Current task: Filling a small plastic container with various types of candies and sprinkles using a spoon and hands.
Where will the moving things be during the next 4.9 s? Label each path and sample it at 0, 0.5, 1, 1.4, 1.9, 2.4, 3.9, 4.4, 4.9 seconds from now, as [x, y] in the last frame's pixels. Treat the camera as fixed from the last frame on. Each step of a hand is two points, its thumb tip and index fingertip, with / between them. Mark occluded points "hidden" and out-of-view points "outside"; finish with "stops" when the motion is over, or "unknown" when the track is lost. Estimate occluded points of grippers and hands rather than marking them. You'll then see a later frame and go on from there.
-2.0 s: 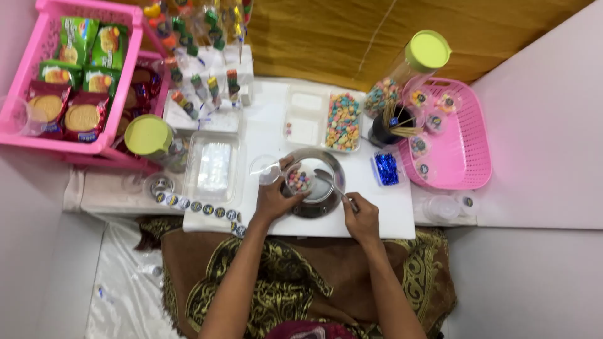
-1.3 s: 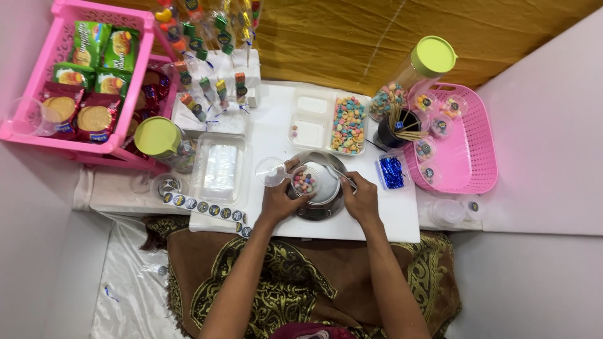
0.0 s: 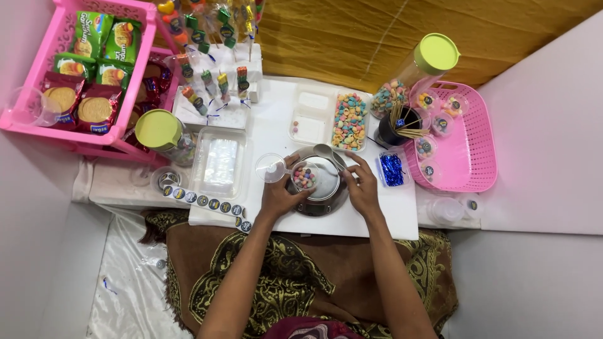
metal spoon: [337, 162] [341, 144] [332, 140] [320, 138] [318, 135] [327, 155] [318, 138] [325, 146] [341, 151]
right hand: [344, 170]/[340, 174] [351, 154]/[345, 159] [340, 151]/[339, 147] [327, 140]/[327, 140] [331, 137]/[330, 138] [345, 158]/[341, 153] [335, 139]/[328, 138] [346, 150]/[340, 148] [358, 158]/[352, 153]

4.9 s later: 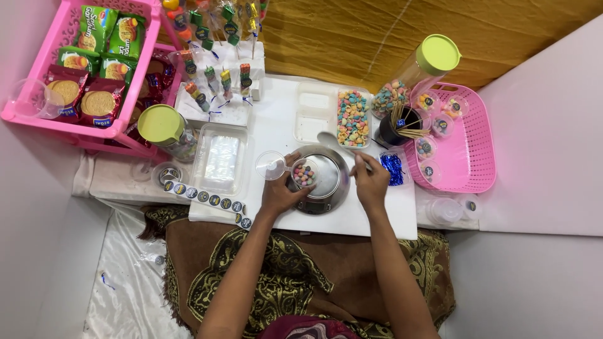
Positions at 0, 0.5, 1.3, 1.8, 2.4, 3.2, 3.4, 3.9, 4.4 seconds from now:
metal spoon: [342, 149] [329, 140] [331, 134] stops
left hand: [314, 189]/[304, 161] [313, 189]/[303, 160] [313, 188]/[283, 163] [328, 195]/[312, 168] [309, 180]/[303, 164] [320, 191]/[305, 170] [316, 189]/[303, 169] [316, 191]/[302, 169] [315, 199]/[302, 173]
right hand: [358, 158]/[352, 152] [340, 170]/[343, 154] [328, 213]/[330, 194] [328, 213]/[328, 194] [327, 215]/[328, 195] [290, 145]/[278, 139] [281, 169]/[283, 152] [279, 169]/[277, 144] [275, 170]/[274, 150]

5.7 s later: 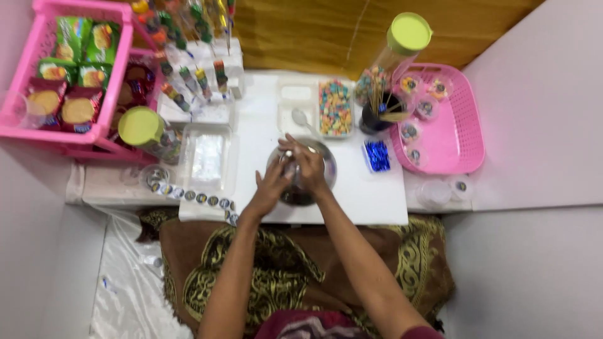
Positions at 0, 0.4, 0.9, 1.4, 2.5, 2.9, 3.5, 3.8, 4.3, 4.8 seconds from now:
small clear plastic candy cup with hinged lid: [290, 169] [289, 167] [285, 164] [299, 177] [301, 188] [301, 192] [297, 191] [300, 207] [300, 209] [300, 188]
left hand: [294, 178]/[291, 161] [290, 164]/[291, 151] [269, 154]/[294, 142] [287, 154]/[297, 174] [296, 166]/[291, 189] [293, 173]/[295, 194] [291, 174]/[293, 188] [302, 200]/[300, 195] [297, 207]/[298, 196] [303, 183]/[294, 185]
right hand: [292, 151]/[278, 148] [298, 138]/[281, 139] [286, 141]/[288, 143] [304, 161]/[301, 172] [311, 176]/[301, 193] [308, 184]/[300, 199] [304, 177]/[295, 196] [310, 207]/[298, 199] [307, 208]/[293, 214] [308, 178]/[305, 198]

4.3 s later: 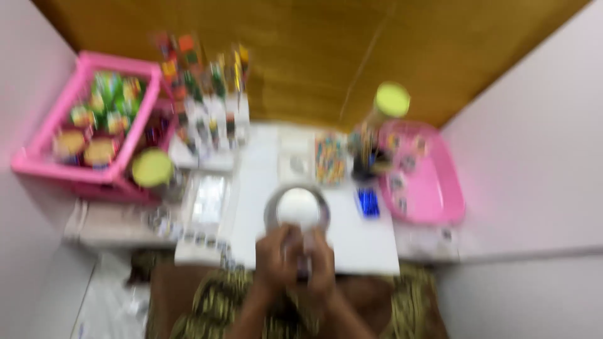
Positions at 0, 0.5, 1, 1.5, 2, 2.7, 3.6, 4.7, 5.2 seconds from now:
small clear plastic candy cup with hinged lid: [301, 248] [302, 228] [305, 235] [335, 227] [320, 238] [340, 238] [309, 260] [303, 250] [321, 236]
left hand: [298, 246]/[300, 236] [304, 222]/[297, 225] [306, 221]/[296, 233] [262, 206]/[289, 214] [266, 211]/[283, 213] [257, 216]/[288, 215] [271, 220]/[295, 224] [282, 220]/[297, 225] [307, 226]/[315, 221]
right hand: [308, 247]/[295, 254] [308, 219]/[306, 238] [310, 227]/[305, 235] [339, 224]/[340, 213] [324, 233]/[323, 223] [344, 237]/[349, 231] [305, 268]/[312, 242] [305, 271]/[309, 242] [330, 245]/[333, 229]

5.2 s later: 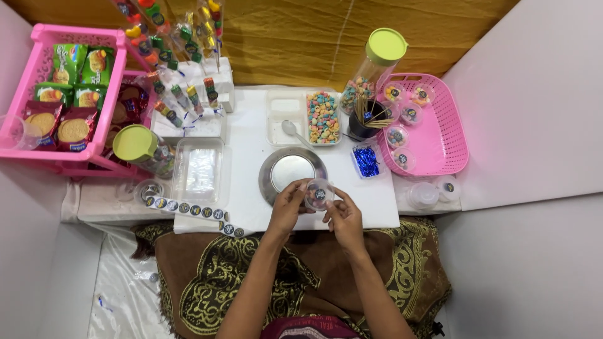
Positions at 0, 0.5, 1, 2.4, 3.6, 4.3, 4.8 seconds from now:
small clear plastic candy cup with hinged lid: [318, 195] [316, 199] [326, 210] [322, 219] [305, 210] [304, 207] [318, 208]
left hand: [303, 185]/[311, 180] [301, 189]/[310, 183] [319, 192]/[323, 197] [320, 199]/[317, 220] [296, 180]/[304, 198] [294, 174]/[304, 195] [319, 190]/[316, 196]
right hand: [328, 203]/[331, 187] [325, 206]/[327, 189] [333, 196]/[323, 192] [337, 200]/[326, 205] [314, 206]/[304, 212] [305, 212]/[303, 213] [328, 189]/[315, 202]

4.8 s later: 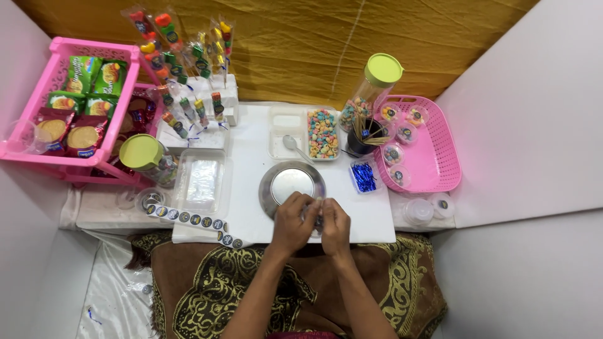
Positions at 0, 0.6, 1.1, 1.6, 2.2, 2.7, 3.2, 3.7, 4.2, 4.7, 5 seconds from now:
small clear plastic candy cup with hinged lid: [317, 218] [318, 202] [301, 212] [300, 204] [311, 220] [304, 215] [311, 219] [317, 217] [316, 218] [311, 206] [312, 205]
left hand: [319, 201]/[315, 207] [291, 189]/[296, 193] [287, 191]/[294, 196] [294, 186]/[303, 197] [315, 202]/[308, 213] [302, 192]/[305, 213] [316, 198]/[314, 214] [316, 191]/[314, 215] [319, 193]/[315, 213] [300, 182]/[306, 204] [307, 177]/[317, 208]
right hand: [327, 200]/[314, 213] [322, 205]/[322, 191] [308, 211]/[304, 197] [303, 209]/[302, 210] [319, 202]/[312, 219] [311, 206]/[307, 221] [316, 202]/[309, 219] [326, 197]/[317, 217] [322, 197]/[314, 221] [320, 205]/[310, 202] [325, 205]/[310, 202]

